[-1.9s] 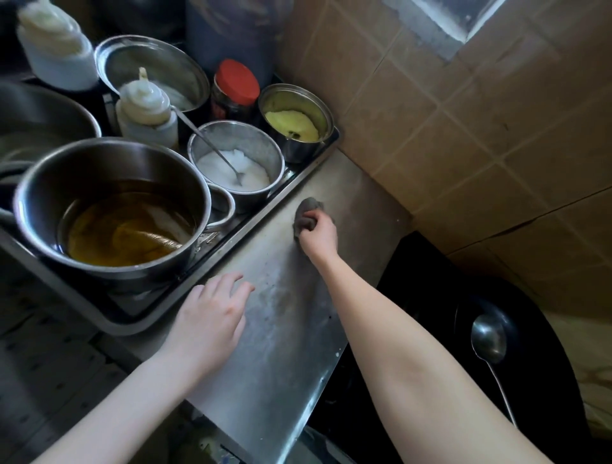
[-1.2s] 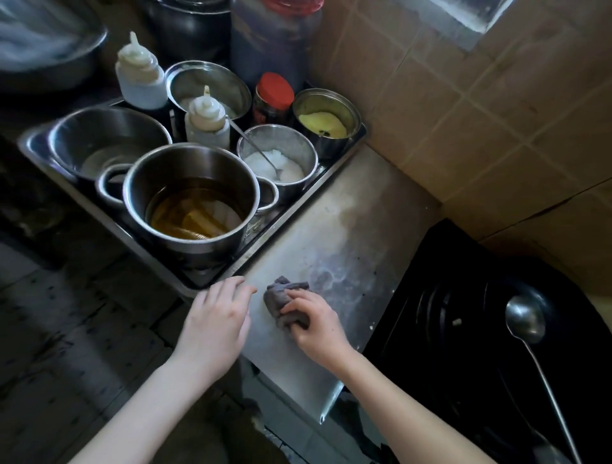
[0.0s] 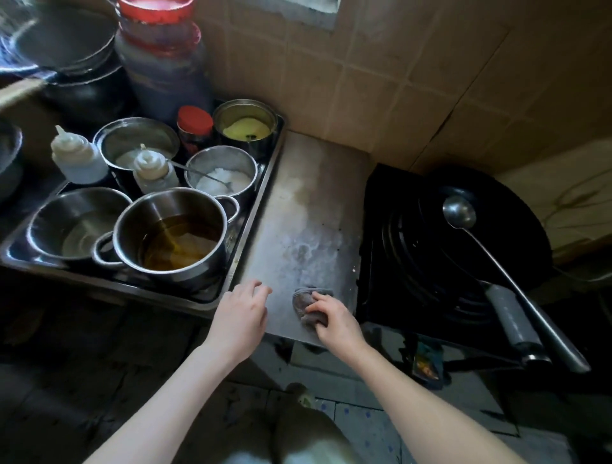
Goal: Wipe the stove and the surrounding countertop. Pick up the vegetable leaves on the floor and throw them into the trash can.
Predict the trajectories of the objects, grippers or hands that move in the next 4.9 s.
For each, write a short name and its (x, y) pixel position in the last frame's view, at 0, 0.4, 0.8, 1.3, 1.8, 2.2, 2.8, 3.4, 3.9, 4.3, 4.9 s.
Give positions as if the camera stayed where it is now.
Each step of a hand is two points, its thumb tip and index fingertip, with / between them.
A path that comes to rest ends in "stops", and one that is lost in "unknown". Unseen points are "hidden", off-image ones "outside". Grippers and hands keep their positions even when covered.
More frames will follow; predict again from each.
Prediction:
gray cleaning cloth: (309, 304) (324, 306) (324, 306) (324, 306) hidden hidden hidden hidden hidden hidden hidden
left hand: (262, 309)/(268, 290) (314, 310)/(321, 293) (403, 336)/(421, 320) (522, 432)/(539, 428) outside outside outside outside outside outside outside
right hand: (316, 322)/(304, 309) (354, 335)/(356, 313) (448, 388)/(452, 364) outside outside outside outside outside outside outside outside

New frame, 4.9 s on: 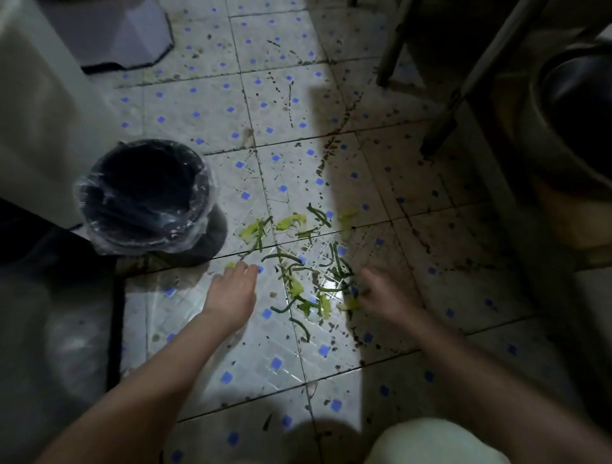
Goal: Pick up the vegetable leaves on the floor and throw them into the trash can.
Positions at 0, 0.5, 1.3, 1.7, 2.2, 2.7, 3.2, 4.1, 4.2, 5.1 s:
bunch of green stems and leaf scraps: (347, 297) (347, 297) (346, 303) (349, 305) (347, 301) (363, 290) (382, 298) (368, 298) (360, 293) (244, 209)
bunch of green stems and leaf scraps: (313, 306) (313, 306) (313, 306) (313, 306) (313, 306) (313, 306) (323, 309) (304, 307) (300, 300) (159, 202)
left hand: (250, 286)/(255, 267) (273, 291)/(275, 274) (285, 296)/(285, 283) (288, 301)/(290, 289) (288, 305)/(291, 293) (297, 314)/(307, 292) (290, 330)/(325, 295) (287, 310)/(302, 297) (281, 301)/(296, 289) (116, 213)/(135, 185)
right hand: (357, 299)/(350, 282) (345, 324)/(335, 275) (361, 308)/(347, 302) (361, 312)/(347, 301) (357, 305)/(349, 300) (369, 295)/(365, 290) (388, 303)/(381, 298) (374, 302)/(369, 297) (368, 296)/(362, 291) (262, 208)/(247, 204)

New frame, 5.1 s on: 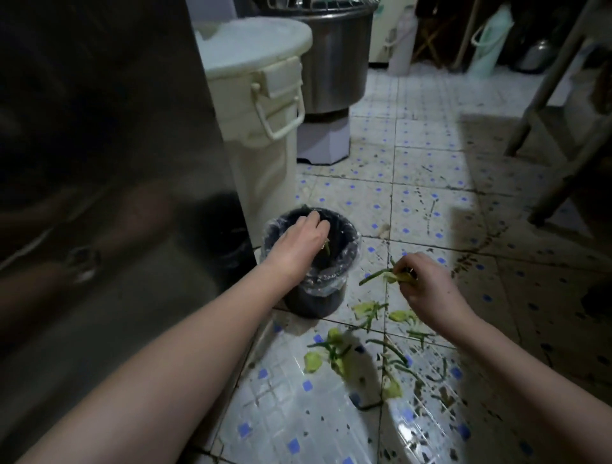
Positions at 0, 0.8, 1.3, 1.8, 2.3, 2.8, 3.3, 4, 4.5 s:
bunch of green stems and leaf scraps: (393, 276) (318, 247) hidden hidden hidden hidden hidden hidden hidden
leaf scrap with curved green stems: (314, 360) (314, 360) (314, 360) (314, 360) (319, 357) (324, 355) (329, 353) (316, 353) (307, 352)
left hand: (299, 245)/(320, 230) (267, 263)/(281, 239) (295, 272)/(305, 256) (334, 328)/(342, 313) (317, 358)/(333, 333) (320, 359)/(329, 333) (310, 366)/(328, 334) (294, 354)/(309, 341) (281, 350)/(299, 338)
right hand: (404, 284)/(393, 275) (324, 251)/(314, 237) (361, 273)/(354, 257) (410, 330)/(393, 305) (403, 359)/(383, 337) (391, 364)/(373, 338) (390, 360)/(374, 340) (371, 359)/(358, 346) (339, 366)/(324, 332)

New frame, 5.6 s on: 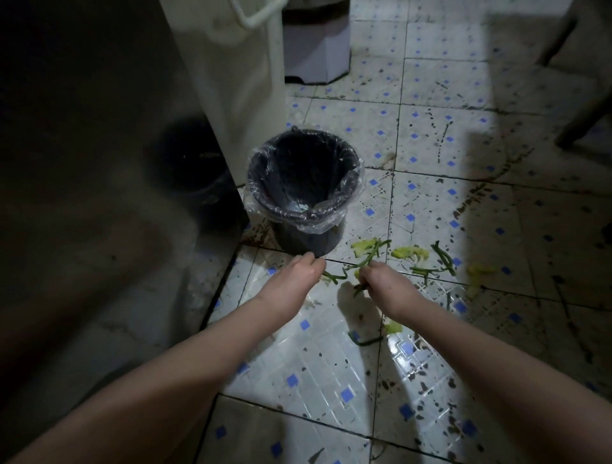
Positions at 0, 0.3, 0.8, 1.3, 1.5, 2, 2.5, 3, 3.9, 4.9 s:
leaf scrap with curved green stems: (330, 277) (333, 240) (303, 186) hidden hidden hidden hidden hidden hidden hidden
pale green leaf pieces with a stem: (361, 278) (365, 250) (358, 164) (306, 157) (309, 187) hidden hidden hidden hidden hidden
bunch of green stems and leaf scraps: (367, 248) (367, 248) (367, 248) (367, 248) (367, 248) (367, 248) (367, 248) (367, 248) (373, 251) (379, 256)
left hand: (300, 280)/(318, 270) (303, 244)/(320, 232) (277, 186)/(294, 170) (276, 196)/(273, 184) (273, 196)/(270, 184) (318, 191)/(314, 177) (364, 216)/(381, 206) (361, 248)/(378, 232) (355, 247)/(371, 237) (363, 250)/(376, 240)
right hand: (371, 285)/(364, 282) (387, 251)/(376, 249) (378, 167)/(366, 166) (318, 161)/(314, 160) (315, 170)/(309, 169) (377, 191)/(357, 181) (439, 228)/(420, 212) (448, 256)/(429, 242) (435, 270)/(420, 259) (444, 273)/(430, 267)

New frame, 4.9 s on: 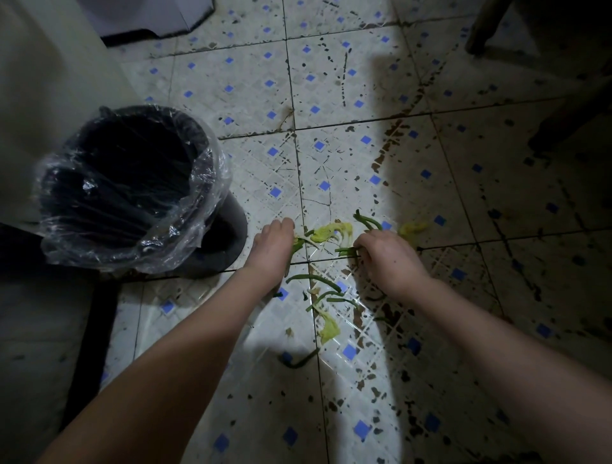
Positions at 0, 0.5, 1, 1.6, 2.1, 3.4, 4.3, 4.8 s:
bunch of green stems and leaf scraps: (298, 245) (300, 249) (286, 250) (282, 262) (274, 264) (280, 239) (161, 176) hidden
yellow-green leaf with a stem: (331, 232) (331, 232) (331, 232) (317, 239) (292, 244) (324, 221) (268, 183) (225, 168)
left hand: (274, 247)/(288, 228) (277, 260)/(289, 244) (263, 264)/(273, 245) (260, 278)/(268, 258) (254, 276)/(260, 262) (243, 283)/(257, 247) (94, 224)/(113, 178) (74, 232)/(97, 178)
right hand: (371, 250)/(355, 246) (369, 253)/(350, 243) (369, 255)/(349, 246) (335, 253)/(315, 230) (300, 249)/(284, 232) (356, 226)/(323, 217) (299, 183)/(256, 172) (248, 170)/(209, 157)

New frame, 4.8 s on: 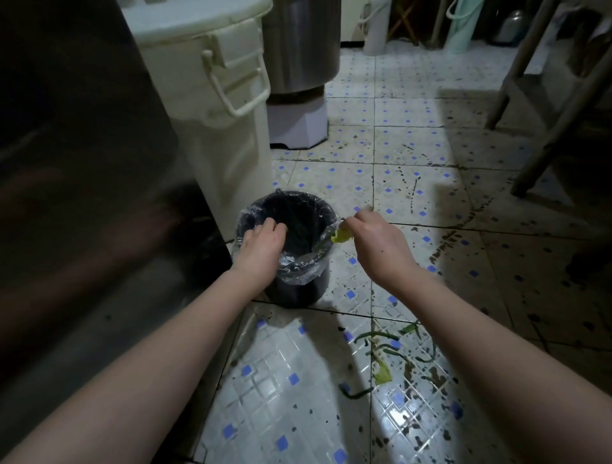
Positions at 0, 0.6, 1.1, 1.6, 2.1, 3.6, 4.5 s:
yellow-green leaf with a stem: (340, 234) (288, 248) hidden hidden hidden hidden hidden
dark green vegetable strips: (424, 299) (424, 299) (424, 299) (424, 299) (424, 299) (435, 296) (441, 313)
left hand: (265, 248)/(283, 224) (230, 257)/(246, 234) (264, 254)/(281, 235) (334, 262)/(352, 241) (358, 283)/(378, 266) (378, 304)/(389, 291) (388, 309)/(393, 297)
right hand: (369, 236)/(349, 225) (309, 247)/(289, 226) (342, 247)/(329, 234) (429, 271)/(410, 254) (463, 300)/(442, 280) (448, 305)/(440, 304) (453, 319)/(448, 318)

